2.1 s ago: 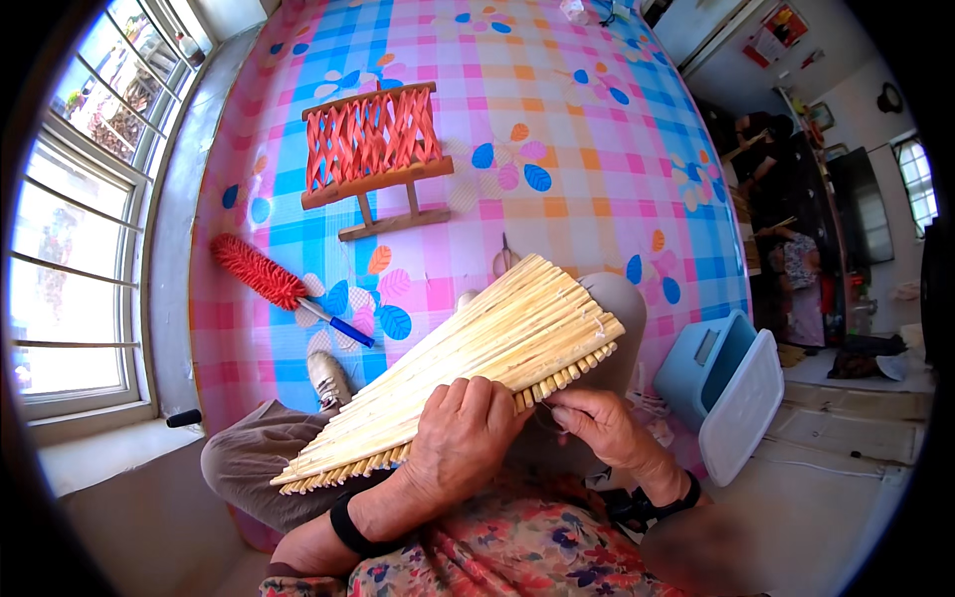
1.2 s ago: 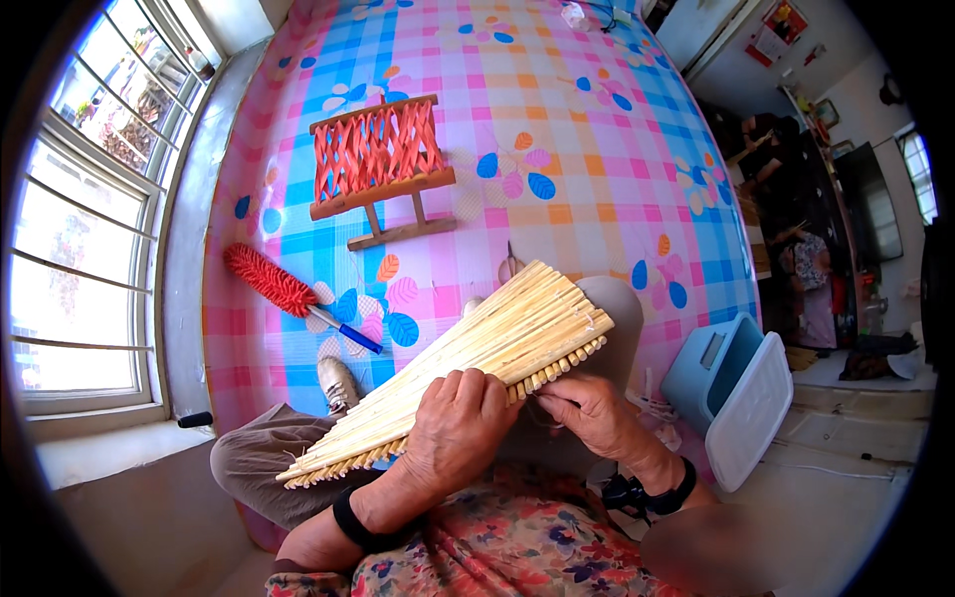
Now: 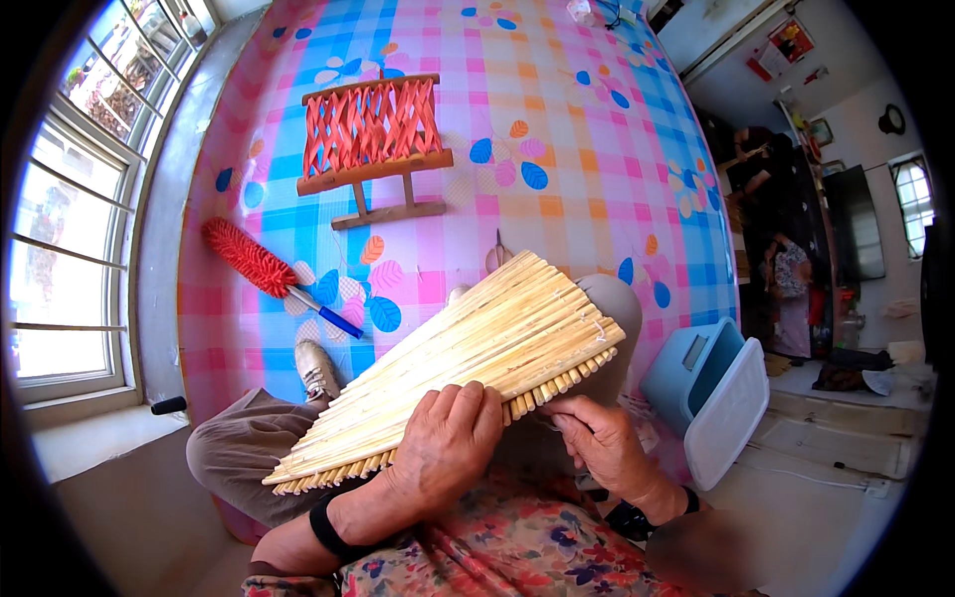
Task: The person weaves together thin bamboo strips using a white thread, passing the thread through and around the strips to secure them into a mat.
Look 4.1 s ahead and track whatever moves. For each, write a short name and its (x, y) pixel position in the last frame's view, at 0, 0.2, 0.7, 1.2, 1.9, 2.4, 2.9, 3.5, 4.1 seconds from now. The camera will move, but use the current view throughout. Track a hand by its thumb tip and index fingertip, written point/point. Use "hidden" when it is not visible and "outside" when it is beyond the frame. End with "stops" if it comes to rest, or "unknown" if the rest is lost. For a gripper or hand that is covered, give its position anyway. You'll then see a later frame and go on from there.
bamboo strip mat: (448, 358) (452, 366) (458, 362) (461, 363) (462, 362) (457, 362) (452, 345) (453, 343) (449, 330)
left hand: (491, 424)/(492, 400) (494, 435)/(499, 407) (500, 452)/(504, 416) (521, 449)/(500, 416) (499, 462)/(508, 426) (504, 455)/(506, 417) (509, 409)/(493, 392) (501, 400)/(487, 394) (486, 373)/(470, 375)
right hand: (557, 425)/(542, 411) (570, 425)/(555, 410) (572, 441)/(561, 431) (561, 424)/(556, 424) (562, 448)/(555, 433) (554, 435)/(546, 419) (531, 401)/(523, 388) (528, 395)/(518, 381) (511, 371)/(499, 358)

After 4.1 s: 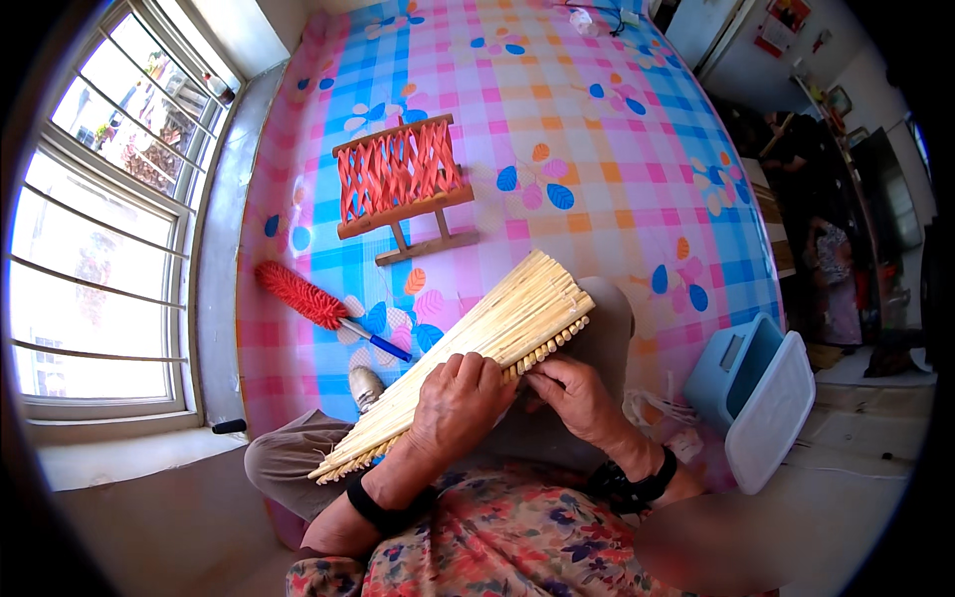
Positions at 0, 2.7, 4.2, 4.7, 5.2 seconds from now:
bamboo strip mat: (469, 345) (430, 338) stops
left hand: (505, 382)/(488, 383) (398, 309)/(390, 307) (403, 317)/(395, 313) stops
right hand: (527, 378)/(518, 368) (441, 324)/(437, 313) (442, 329)/(428, 309) stops

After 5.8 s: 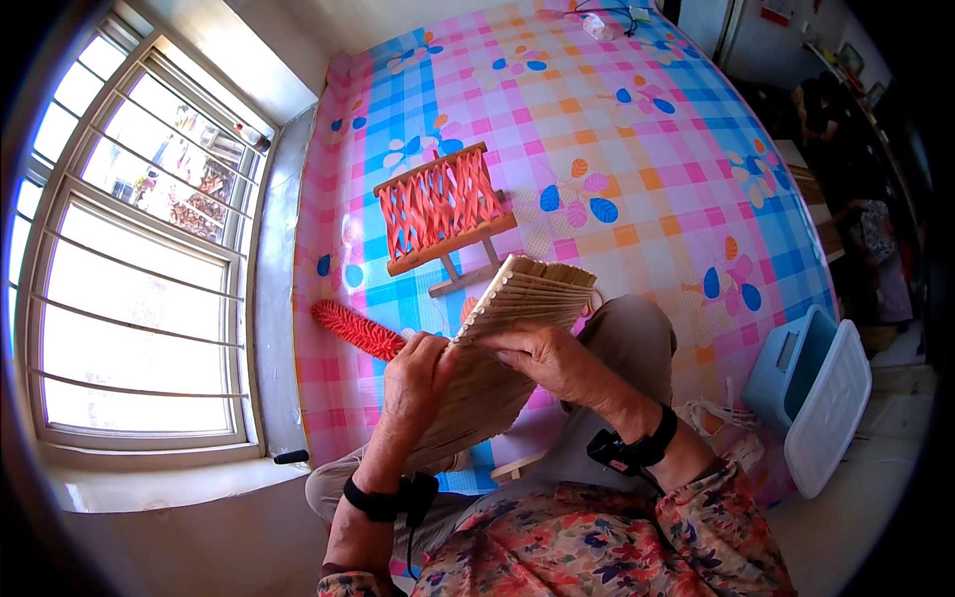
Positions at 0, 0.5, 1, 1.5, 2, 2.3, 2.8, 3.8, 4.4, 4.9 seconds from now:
bamboo strip mat: (482, 373) (482, 373) (482, 371) (481, 371) (500, 380) (525, 403) stops
left hand: (455, 350)/(447, 349) (454, 348)/(446, 347) (453, 350)/(446, 346) (453, 349)/(446, 347) (502, 392)/(487, 387) (545, 453)/(542, 436) (558, 470)/(555, 446) (557, 484)/(558, 456) stops
right hand: (496, 360)/(477, 341) (500, 358)/(476, 339) (500, 355)/(475, 337) (497, 354)/(477, 339) (539, 396)/(524, 380) (592, 444)/(583, 428) (608, 450)/(601, 437) (635, 464)/(621, 450) (635, 472)/(624, 459) (621, 470)/(608, 457)

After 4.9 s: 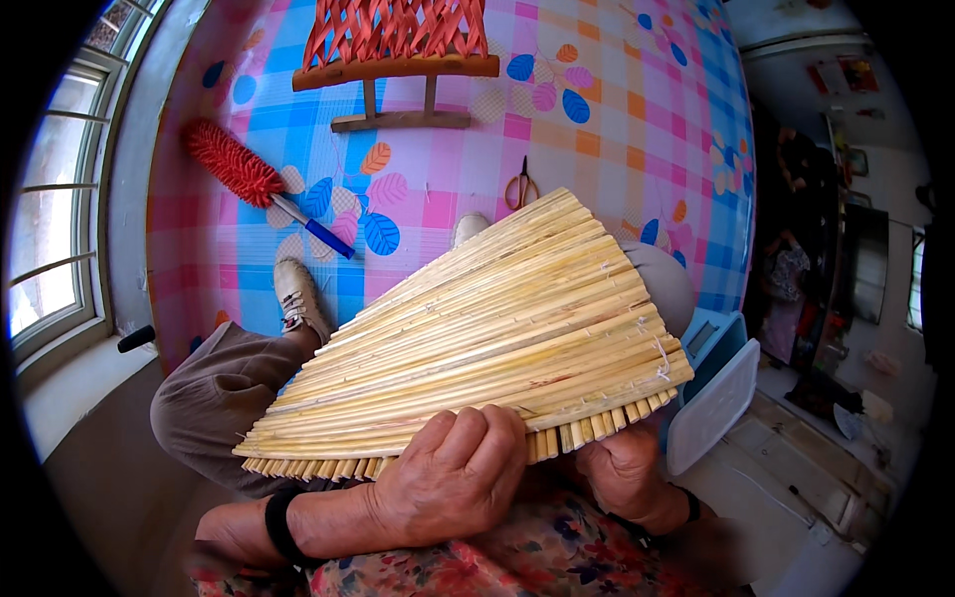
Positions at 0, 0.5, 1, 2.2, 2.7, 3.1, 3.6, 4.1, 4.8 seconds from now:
bamboo strip mat: (472, 343) (471, 343) (467, 334) (306, 420) (289, 333) (291, 337) (252, 382) (241, 410) (220, 392)
white thread with needle: hidden hidden (510, 341) (325, 464) (317, 369) (316, 358) (313, 333) (285, 381) (379, 237)
left hand: (496, 455)/(509, 420) (501, 451)/(513, 412) (498, 412)/(512, 381) (278, 432)/(272, 403) (281, 311)/(287, 260) (292, 307)/(291, 273) (302, 393)/(283, 356) (305, 452)/(278, 428) (299, 424)/(268, 389)
right hand: (571, 441)/(561, 424) (583, 411)/(572, 413) (575, 364)/(553, 352) (490, 384)/(471, 366) (478, 316)/(453, 306) (392, 278)/(389, 279) (308, 320)/(327, 334) (280, 376)/(299, 394) outside

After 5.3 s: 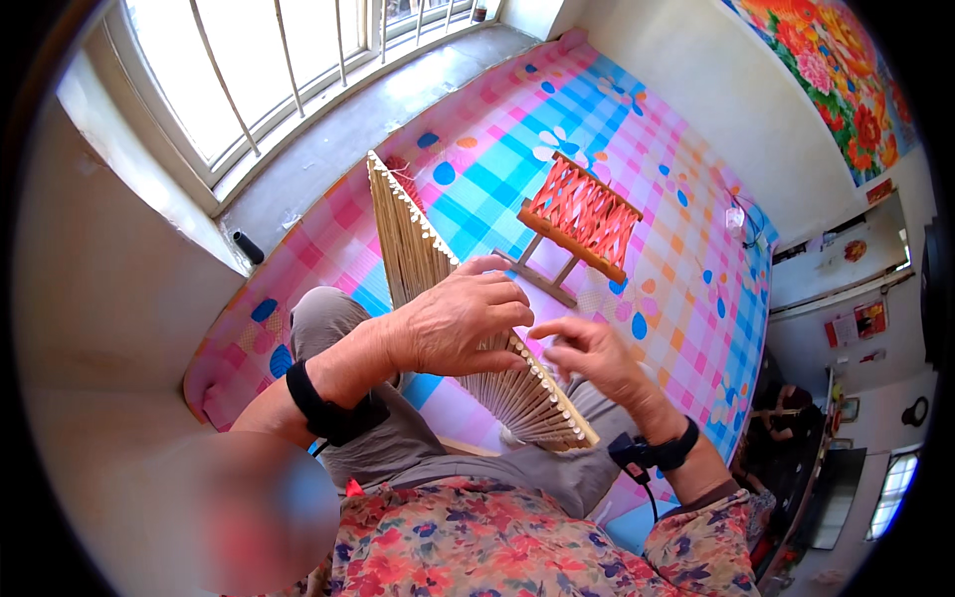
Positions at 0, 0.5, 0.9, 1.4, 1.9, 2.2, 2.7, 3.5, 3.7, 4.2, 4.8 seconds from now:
bamboo strip mat: (463, 343) (454, 318) (453, 321) (452, 325) (450, 328) (451, 327) (445, 307) (449, 317) (451, 309) (456, 317) (457, 320)
white thread with needle: (540, 360) (513, 373) (521, 380) (512, 393) (499, 386) (540, 348) (587, 291) (565, 277) (578, 269) (633, 313) (651, 371)
left hand: (513, 368)/(531, 329) (476, 378)/(466, 349) (514, 391)/(504, 375) (488, 425)/(480, 438) (477, 414)/(472, 382) (476, 358)/(500, 337) (511, 356)/(527, 347) (531, 375)/(530, 358) (527, 356)/(527, 347) (537, 350)/(540, 331) (526, 356)/(526, 342)
right hand: (552, 346)/(539, 333) (544, 339)/(536, 344) (544, 334)/(538, 341) (545, 338)/(543, 344) (546, 336)/(544, 341) (545, 326)/(537, 330) (605, 238)/(596, 236) (581, 213)/(572, 210) (599, 220)/(587, 217) (665, 281)/(653, 278) (683, 360)/(673, 363)

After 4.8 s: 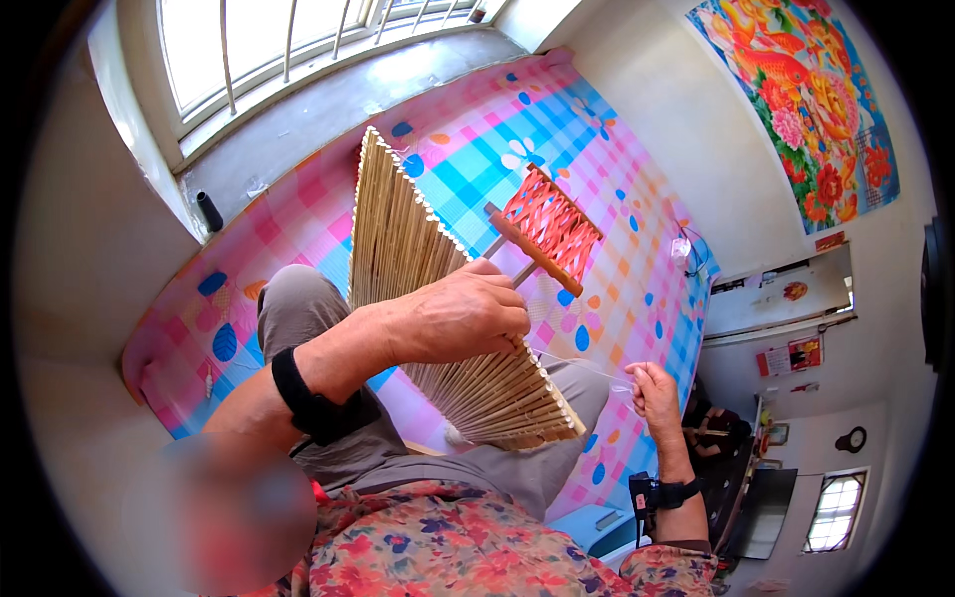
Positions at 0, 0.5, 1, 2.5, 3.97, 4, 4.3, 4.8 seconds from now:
bamboo strip mat: (440, 313) (447, 315) (446, 333) (433, 326) (387, 350) stops
white thread with needle: (604, 378) (611, 397) (499, 364) (506, 326) (434, 406) stops
left hand: (507, 354)/(508, 340) (498, 359)/(506, 345) (473, 370)/(493, 351) (429, 380)/(458, 347) (356, 400)/(361, 391) stops
right hand: (636, 369)/(626, 372) (650, 376)/(639, 374) (512, 359)/(492, 359) (550, 299)/(524, 318) (459, 444)/(430, 436) (458, 444)/(429, 437) (457, 444)/(425, 436) (447, 445)/(419, 434)

